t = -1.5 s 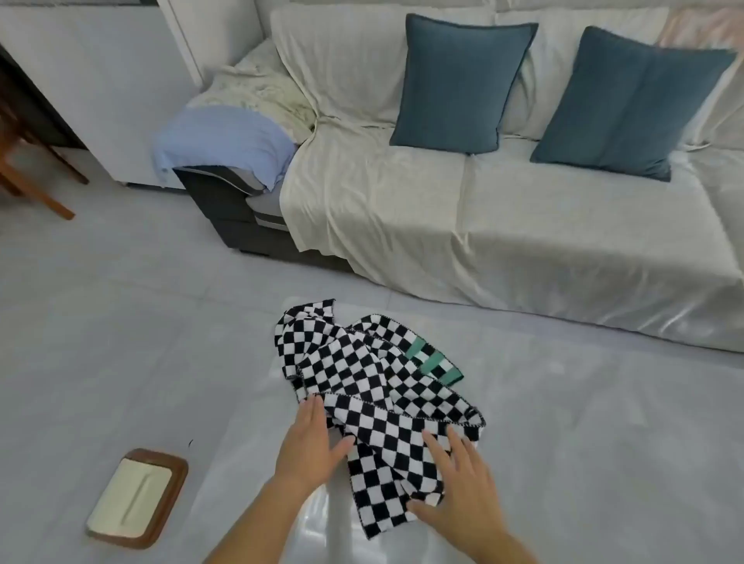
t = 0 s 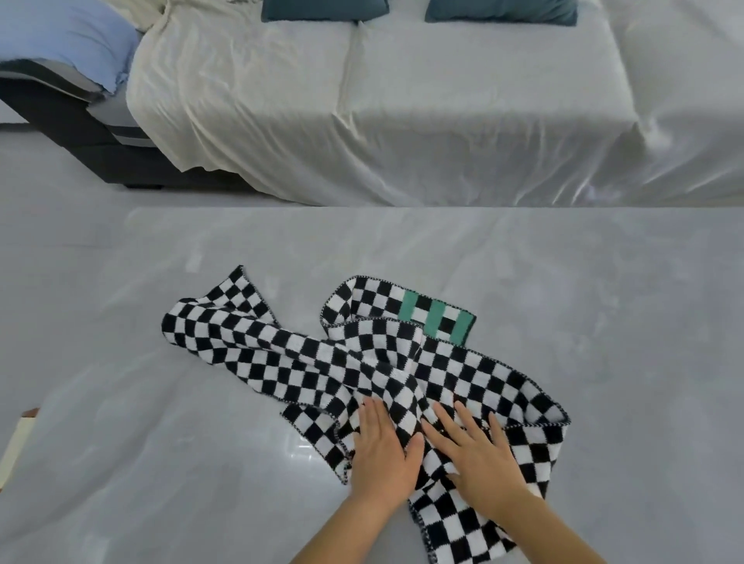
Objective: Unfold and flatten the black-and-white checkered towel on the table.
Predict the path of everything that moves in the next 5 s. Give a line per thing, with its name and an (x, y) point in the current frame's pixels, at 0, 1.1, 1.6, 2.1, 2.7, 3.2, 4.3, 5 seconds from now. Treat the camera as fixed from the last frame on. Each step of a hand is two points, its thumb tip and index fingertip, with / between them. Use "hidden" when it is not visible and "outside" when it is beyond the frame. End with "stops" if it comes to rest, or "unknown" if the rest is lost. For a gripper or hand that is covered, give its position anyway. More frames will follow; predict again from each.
black-and-white checkered towel: (389, 378) (413, 414) (413, 413) (385, 476) outside (342, 532) (342, 406) (257, 461)
left hand: (418, 424)/(371, 393) (408, 422)/(400, 365) (409, 440)/(408, 369) (372, 492)/(367, 419) outside/(291, 502) (235, 504)/(208, 442) (244, 356)/(249, 345) (149, 363)/(154, 370)
right hand: (464, 520)/(428, 420) (441, 473)/(428, 409) (434, 477)/(425, 419) (398, 533)/(387, 457) outside/(413, 548) (283, 562)/(286, 482) (259, 362)/(270, 322) (169, 372)/(200, 355)

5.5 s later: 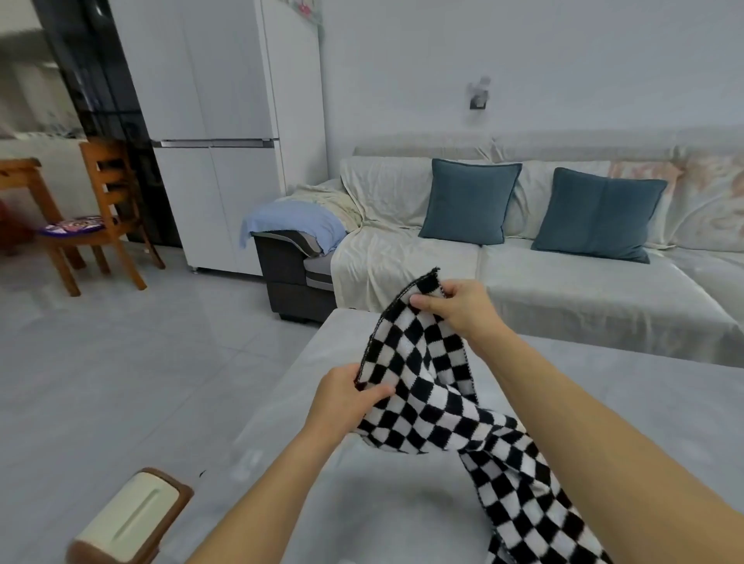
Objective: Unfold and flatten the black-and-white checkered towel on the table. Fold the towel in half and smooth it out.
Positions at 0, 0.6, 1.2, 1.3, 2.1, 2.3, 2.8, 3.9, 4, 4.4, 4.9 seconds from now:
black-and-white checkered towel: (465, 424) (344, 449) (331, 472) (326, 475) (335, 493) (365, 517) (378, 519) (487, 543) (499, 546) (508, 539) (523, 545)
left hand: (393, 387)/(386, 380) (248, 400)/(231, 417) (264, 443)/(242, 422) (280, 449)/(244, 419) (283, 477)/(248, 447) (318, 445)/(305, 417) (314, 435)/(299, 410) (485, 476)/(467, 434) (511, 464)/(489, 422) (696, 531)/(650, 507) outside/(653, 525)
right hand: (408, 300)/(434, 310) (309, 300)/(336, 299) (312, 376)/(325, 378) (309, 379)/(322, 376) (273, 436)/(297, 399) (326, 436)/(332, 407) (328, 429)/(329, 403) (590, 472)/(587, 437) (629, 466)/(626, 440) outside outside/(743, 540)

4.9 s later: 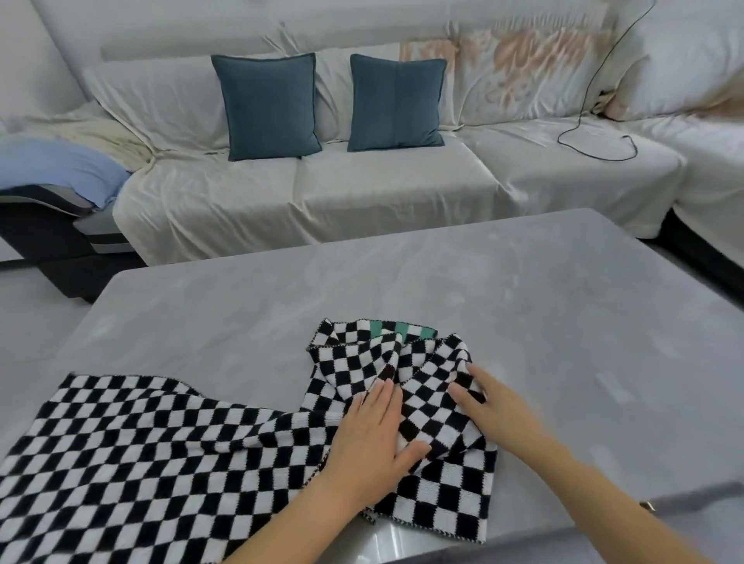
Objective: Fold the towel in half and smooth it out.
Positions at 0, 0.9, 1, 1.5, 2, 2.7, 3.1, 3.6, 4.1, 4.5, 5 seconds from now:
black-and-white checkered towel: (296, 448) (255, 445) (242, 449) (230, 448) (225, 435) (286, 426) (448, 412) (513, 401) (590, 380) (600, 385) (586, 378)
left hand: (432, 441)/(401, 378) (225, 385)/(232, 345) (197, 386)/(206, 349) (356, 417)/(334, 350) (316, 459)/(301, 386) (444, 380)/(428, 326) (543, 360)/(527, 332) (584, 349)/(572, 322) (601, 345)/(588, 302) (608, 368)/(609, 318) (636, 354)/(621, 308)
right hand: (448, 384)/(463, 359) (403, 427)/(421, 382) (384, 415)/(388, 381) (421, 383)/(440, 362) (384, 424)/(411, 377) (500, 412)/(499, 406) (641, 390)/(632, 357) (604, 386)/(599, 356) (664, 357)/(670, 331) (710, 359)/(728, 332) (651, 351)/(664, 325)

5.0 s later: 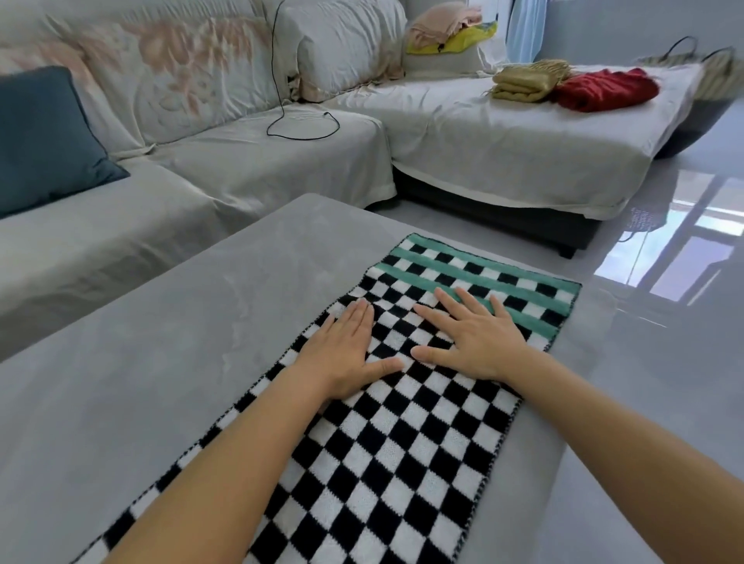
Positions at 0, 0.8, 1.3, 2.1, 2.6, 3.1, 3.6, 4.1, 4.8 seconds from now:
black-and-white checkered towel: (372, 424) outside outside outside hidden hidden hidden hidden hidden

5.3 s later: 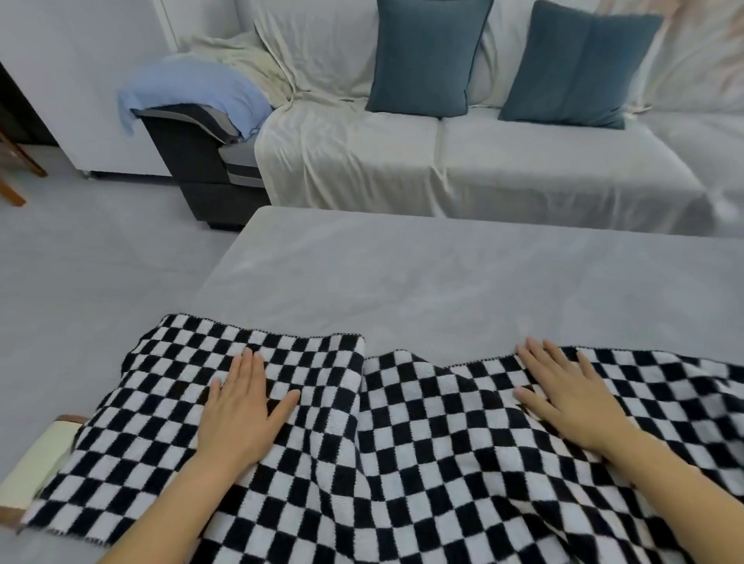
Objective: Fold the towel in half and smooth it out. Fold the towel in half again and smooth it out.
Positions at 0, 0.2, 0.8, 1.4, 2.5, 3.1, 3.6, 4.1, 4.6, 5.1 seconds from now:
black-and-white checkered towel: (407, 454) (411, 437) (433, 421) (513, 430) outside outside outside outside outside outside
left hand: (295, 390)/(253, 348) (284, 374)/(246, 336) (292, 359)/(253, 323) (360, 449)/(319, 380) outside outside outside outside outside outside
right hand: (520, 389)/(521, 341) (540, 374)/(544, 330) (582, 387)/(584, 340) (506, 553)/(523, 459) outside outside outside outside outside outside

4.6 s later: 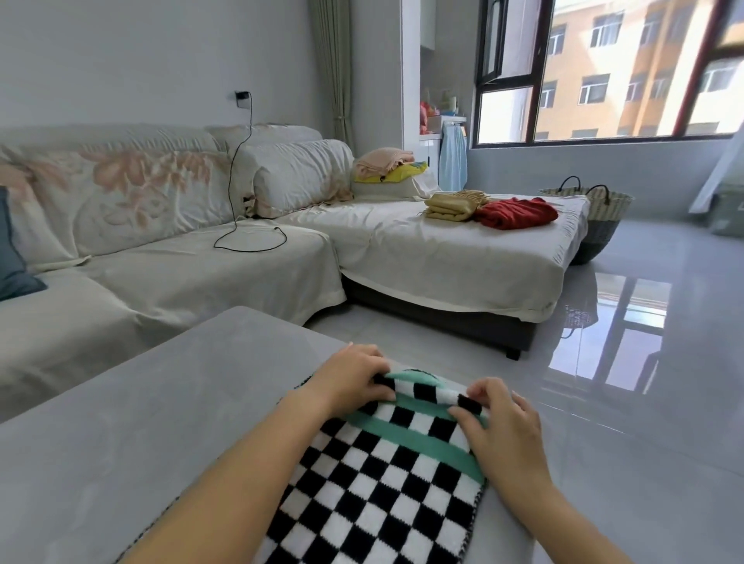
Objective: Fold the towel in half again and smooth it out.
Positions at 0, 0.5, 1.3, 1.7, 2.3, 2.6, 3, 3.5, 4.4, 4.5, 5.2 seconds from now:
black-and-white checkered towel: (372, 483) (289, 550) outside outside outside outside outside outside outside outside outside
left hand: (397, 392)/(379, 383) (295, 413)/(278, 399) outside outside outside/(241, 497) outside/(255, 480) outside/(256, 474) (293, 529)/(278, 447) (216, 523)/(205, 472) (215, 516)/(218, 496) outside/(207, 513)
right hand: (451, 410)/(464, 395) (416, 453)/(428, 401) outside outside outside/(295, 540) outside/(288, 489) outside/(303, 538) (350, 473)/(373, 482) outside outside outside

